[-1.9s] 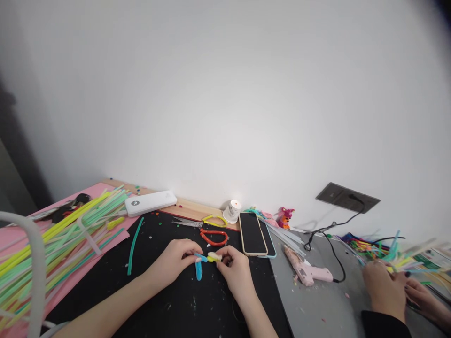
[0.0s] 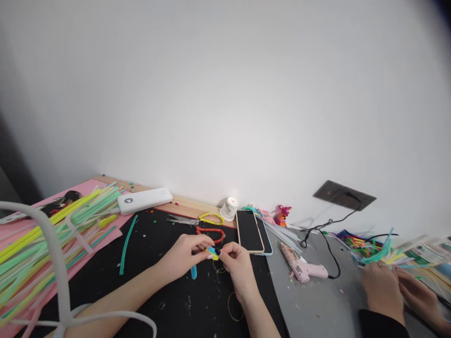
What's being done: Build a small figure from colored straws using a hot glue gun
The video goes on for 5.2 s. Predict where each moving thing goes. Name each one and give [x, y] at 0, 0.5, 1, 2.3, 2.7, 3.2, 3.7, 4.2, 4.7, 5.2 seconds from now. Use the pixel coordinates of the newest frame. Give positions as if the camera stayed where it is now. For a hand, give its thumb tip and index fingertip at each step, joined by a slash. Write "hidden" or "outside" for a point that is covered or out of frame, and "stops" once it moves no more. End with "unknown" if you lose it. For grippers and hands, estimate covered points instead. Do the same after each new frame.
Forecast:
yellow and white straw piece: [214, 256] [195, 247] hidden [207, 252] [198, 233] [198, 241] [197, 240] [194, 236] [198, 237] [199, 238]
blue folded straw piece: [194, 272] [194, 272] [204, 254] stops
blue folded straw piece: [212, 251] [205, 260] stops
cream folded straw piece: hidden hidden hidden [210, 246] [213, 245] [200, 267] stops
pink hot glue gun: [300, 267] [300, 267] [300, 267] [300, 267] [300, 267] [296, 260] [297, 266] [289, 244] [227, 248] [228, 248]
left hand: [212, 253]/[215, 250] [196, 247]/[201, 246] unknown
right hand: [219, 250]/[223, 255] [217, 257]/[214, 260] [209, 260]/[207, 261] [212, 253]/[212, 248] [219, 251]/[213, 244] [297, 259]/[292, 245] [315, 275]/[297, 254] [281, 257]/[275, 254] [219, 256]/[215, 243] [219, 257]/[214, 243]

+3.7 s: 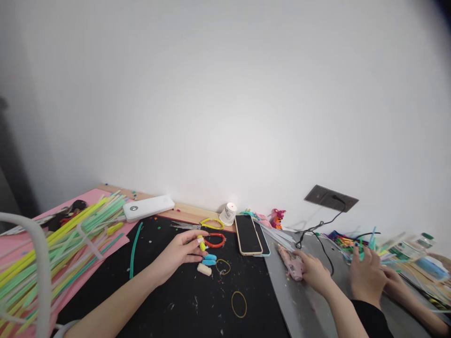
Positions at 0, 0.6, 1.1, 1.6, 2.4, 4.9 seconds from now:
pink hot glue gun: [292, 265] [284, 242] [230, 248] [230, 248] hidden [229, 253]
right hand: [309, 273]/[292, 255] [277, 255]/[272, 253] [222, 257]/[217, 246] [222, 258]/[216, 245] unknown

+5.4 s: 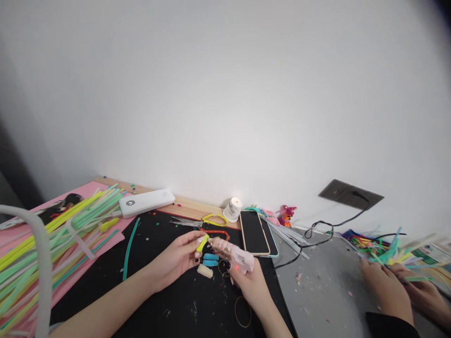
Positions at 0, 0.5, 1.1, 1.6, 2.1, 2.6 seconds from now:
right hand: [225, 262]/[217, 247] [224, 265]/[217, 250] [224, 271]/[216, 259] [225, 270]/[217, 257] unknown

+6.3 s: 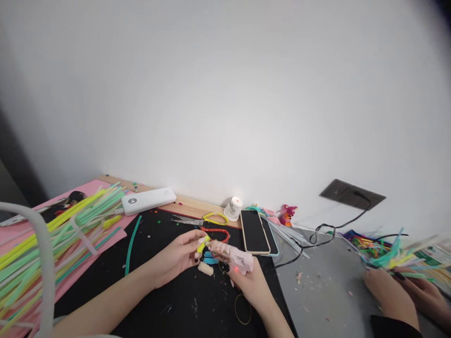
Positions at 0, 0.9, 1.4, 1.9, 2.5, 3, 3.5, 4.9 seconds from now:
cream folded straw piece: [206, 269] [206, 269] [206, 269] [206, 269] [206, 269] [206, 269] [206, 269] [226, 251]
pink hot glue gun: [234, 255] [232, 257] [234, 253] [263, 257] [288, 262] [290, 267] [294, 273] [294, 273]

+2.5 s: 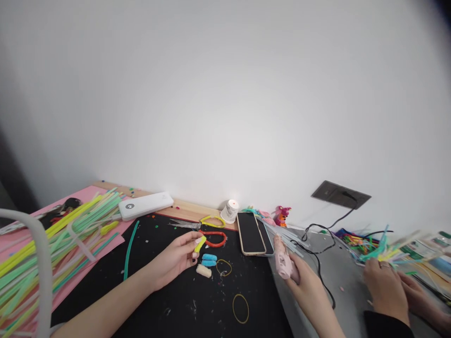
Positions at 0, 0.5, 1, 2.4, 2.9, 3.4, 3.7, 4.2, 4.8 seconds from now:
yellow and white straw piece: [200, 244] [200, 244] [198, 241] [200, 243] [201, 244] [203, 247] [203, 250] [206, 252] [205, 254]
blue folded straw piece: [209, 257] [209, 257] [209, 257] [209, 257] [210, 253] [218, 246] [214, 249] [212, 251] [211, 252]
cream folded straw piece: [204, 271] [204, 271] [204, 271] [224, 252] hidden hidden hidden hidden hidden
pink hot glue gun: [283, 260] [285, 266] [288, 270] stops
left hand: [203, 239]/[203, 237] [204, 239]/[203, 238] [202, 237]/[202, 234] [205, 238]/[204, 237] [205, 242]/[204, 238] [204, 245]/[204, 241] [203, 248]/[204, 242] [204, 251]/[207, 246] [204, 254]/[206, 248]
right hand: [288, 272]/[283, 257] [296, 279]/[291, 264] [223, 267]/[214, 270] [227, 253]/[217, 248] [220, 258]/[207, 251] [219, 252]/[218, 243] [215, 254]/[215, 248] [211, 257]/[211, 252] [211, 257]/[210, 255]

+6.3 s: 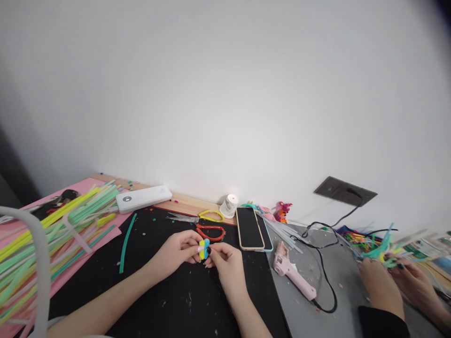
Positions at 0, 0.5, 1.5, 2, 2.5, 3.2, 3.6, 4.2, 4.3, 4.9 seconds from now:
left hand: [205, 248]/[203, 245] [203, 251]/[207, 241] [201, 251]/[203, 251] [201, 249]/[205, 243] [199, 250]/[204, 250] [200, 250]/[203, 254] [201, 250]/[203, 255] [205, 252]/[207, 244] [206, 251]/[206, 245] [203, 251]/[202, 252]
right hand: [208, 248]/[205, 251] [206, 258]/[202, 248] [208, 258]/[203, 252] [210, 255]/[205, 251] [209, 257]/[204, 254] [209, 259]/[204, 258] [209, 258]/[204, 259] [209, 254]/[206, 254] [208, 254]/[204, 254] [207, 257]/[203, 259]

